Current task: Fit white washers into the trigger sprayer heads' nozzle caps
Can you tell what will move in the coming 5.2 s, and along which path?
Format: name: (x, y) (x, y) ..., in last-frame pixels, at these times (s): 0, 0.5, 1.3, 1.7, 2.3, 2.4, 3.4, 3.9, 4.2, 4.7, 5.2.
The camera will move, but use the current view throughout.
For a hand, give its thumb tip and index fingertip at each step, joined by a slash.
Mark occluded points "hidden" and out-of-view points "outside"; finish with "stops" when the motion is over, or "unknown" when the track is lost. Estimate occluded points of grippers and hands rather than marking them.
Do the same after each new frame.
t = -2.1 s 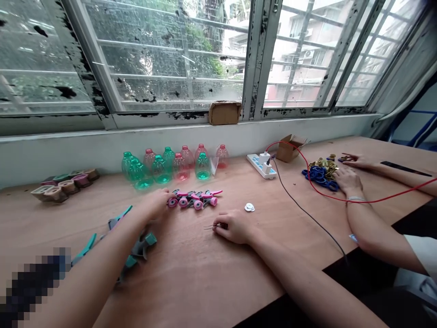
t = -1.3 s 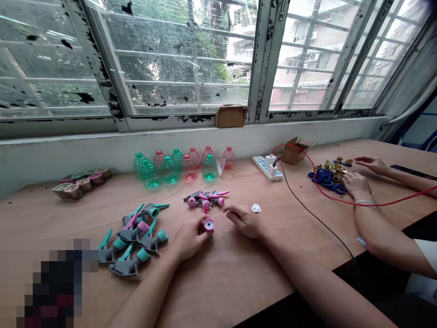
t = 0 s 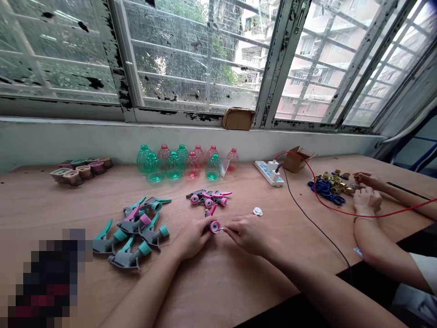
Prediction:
pink and grey trigger sprayer head: (213, 225) (213, 223) (214, 221) (215, 224) (216, 224) (216, 224) (215, 216) (208, 217) stops
thin metal tweezers: (222, 228) (222, 226) (222, 224) (223, 222) (225, 222) (225, 222) (219, 231) (246, 214) (261, 199) (253, 207) (253, 206)
small white washer: (215, 226) (215, 223) (215, 221) (218, 223) (218, 223) (219, 224) hidden hidden (258, 209) hidden hidden
left hand: (214, 231)/(219, 229) (217, 230)/(217, 231) (218, 227)/(217, 229) (221, 227)/(221, 227) (221, 229)/(221, 228) (220, 229)/(221, 228) (212, 227)/(215, 227) (206, 223)/(210, 218) stops
right hand: (225, 229)/(232, 236) (225, 228)/(229, 234) (225, 225)/(224, 233) (225, 223)/(221, 228) (227, 225)/(221, 225) (228, 224)/(222, 224) (222, 241)/(222, 231) (243, 219)/(243, 217) (257, 206)/(258, 206) (253, 214)/(257, 210) (258, 212)/(258, 212)

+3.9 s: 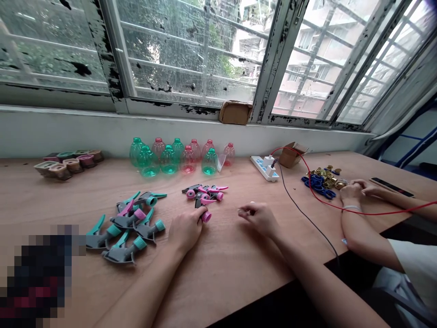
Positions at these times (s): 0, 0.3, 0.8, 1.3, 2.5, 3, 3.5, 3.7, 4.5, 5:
pink and grey trigger sprayer head: (203, 211) (204, 212) (203, 212) (203, 212) (203, 212) (202, 211) (203, 211) (202, 210) (184, 213) (170, 215)
thin metal tweezers: (241, 209) (256, 194) (249, 201) (249, 200) (251, 202) (248, 203) (248, 203) (250, 193) (223, 215) (224, 217)
left hand: (201, 218)/(206, 212) (202, 218)/(207, 213) (202, 218)/(206, 213) (202, 218)/(206, 212) (202, 218)/(206, 212) (202, 218)/(206, 211) (202, 218)/(205, 212) (200, 216)/(204, 208) (176, 199)/(187, 192) (189, 192)/(192, 190)
right hand: (239, 213)/(238, 211) (253, 201)/(253, 201) (248, 209)/(253, 204) (253, 206)/(253, 206) (254, 210)/(250, 205) (250, 209)/(252, 205) (252, 208)/(252, 207) (245, 196)/(247, 198) (225, 219)/(219, 215) (225, 218)/(218, 214)

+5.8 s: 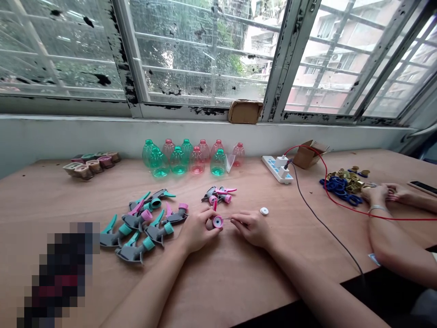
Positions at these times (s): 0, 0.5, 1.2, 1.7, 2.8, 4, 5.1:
pink and grey trigger sprayer head: (216, 220) (224, 226) (224, 228) (220, 222) stops
thin metal tweezers: (229, 220) (234, 226) (234, 230) (231, 224) (232, 221) (230, 219) (270, 204)
small white washer: (218, 221) (226, 228) (226, 230) (222, 223) (226, 220) (225, 219) (264, 208)
left hand: (221, 227)/(221, 221) (222, 233)/(231, 224) (224, 234)/(231, 228) (222, 230)/(228, 221) (225, 230)/(231, 213) (225, 228)/(231, 212) (223, 229)/(228, 210)
right hand: (233, 220)/(228, 222) (244, 228)/(246, 235) (237, 230)/(246, 238) (234, 227)/(234, 236) (232, 223)/(227, 228) (232, 221)/(226, 220) (273, 203)/(279, 208)

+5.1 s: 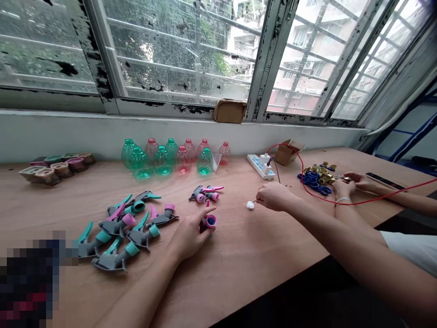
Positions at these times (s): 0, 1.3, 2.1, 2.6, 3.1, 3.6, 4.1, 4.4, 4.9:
pink and grey trigger sprayer head: (209, 221) (152, 210) stops
pink and grey trigger sprayer head: (199, 195) (207, 214) (211, 227) (213, 230) (213, 230) (214, 232) (214, 231) (213, 231) (212, 227)
thin metal tweezers: (255, 200) (215, 211) (224, 227) (223, 231) (222, 233) (224, 233) (223, 233) (223, 235) (224, 229)
left hand: (211, 228)/(215, 209) (202, 220)/(207, 206) (210, 236)/(217, 232) (214, 237)/(219, 235) (214, 236)/(217, 235) (214, 240)/(218, 235) (213, 238)/(219, 238) (213, 238)/(215, 242) (213, 235)/(216, 237)
right hand: (258, 199)/(264, 203) (209, 222)/(206, 211) (230, 227)/(234, 233) (231, 232)/(233, 237) (225, 234)/(232, 244) (234, 231)/(236, 238) (232, 235)/(234, 242) (225, 236)/(231, 247) (228, 231)/(232, 239)

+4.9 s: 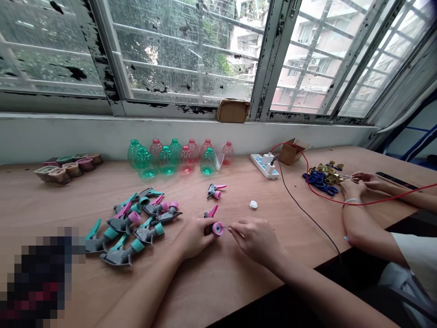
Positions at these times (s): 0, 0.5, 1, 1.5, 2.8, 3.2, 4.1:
right hand: (231, 229)/(235, 237) (233, 232)/(232, 238) (229, 232)/(237, 238) (230, 233)/(229, 237) (228, 230)/(223, 231) (228, 229)/(222, 229) (224, 234)/(220, 233)

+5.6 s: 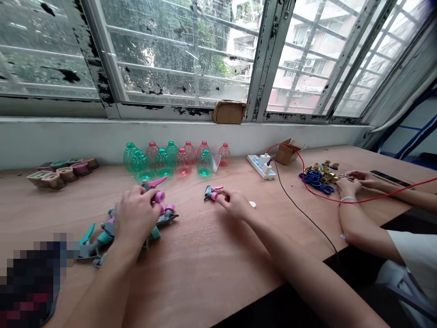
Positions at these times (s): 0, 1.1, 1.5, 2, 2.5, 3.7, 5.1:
pink and grey trigger sprayer head: (156, 191) (165, 197) stops
pink and grey trigger sprayer head: (212, 194) (206, 215) (204, 220) (207, 222) (209, 226) (206, 222) (205, 223)
thin metal tweezers: hidden hidden (211, 206) (218, 220) (220, 227) (216, 221) (254, 201)
small white washer: hidden (207, 217) (207, 221) (211, 223) (213, 228) (209, 222) (250, 204)
left hand: (159, 200)/(161, 196) (204, 225)/(209, 214) (207, 227)/(210, 223) (210, 229)/(213, 223) (210, 233)/(216, 227) (212, 229)/(211, 229) (211, 230)/(211, 226)
right hand: (218, 198)/(216, 195) (208, 225)/(205, 213) (212, 213)/(211, 213) (223, 219)/(230, 224) (223, 227)/(231, 233) (218, 223)/(217, 232) (258, 199)/(263, 204)

